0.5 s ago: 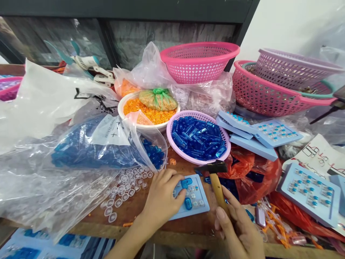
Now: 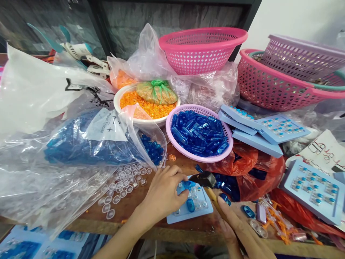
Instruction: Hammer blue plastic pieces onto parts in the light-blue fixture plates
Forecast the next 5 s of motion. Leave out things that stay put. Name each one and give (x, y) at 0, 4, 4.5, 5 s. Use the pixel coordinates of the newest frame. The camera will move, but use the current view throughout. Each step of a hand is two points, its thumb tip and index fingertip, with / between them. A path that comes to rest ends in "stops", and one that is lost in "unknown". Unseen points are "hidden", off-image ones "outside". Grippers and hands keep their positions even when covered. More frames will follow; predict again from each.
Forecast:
hammer with wooden handle: (211, 194) hidden hidden (228, 209)
left hand: (182, 190)/(187, 182) (185, 135)/(180, 134) (204, 181)/(204, 181) (202, 182)/(201, 182)

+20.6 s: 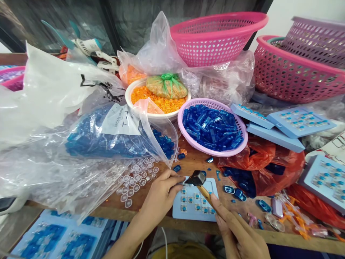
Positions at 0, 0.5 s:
left hand: (180, 184)/(188, 179) (163, 176)/(169, 171)

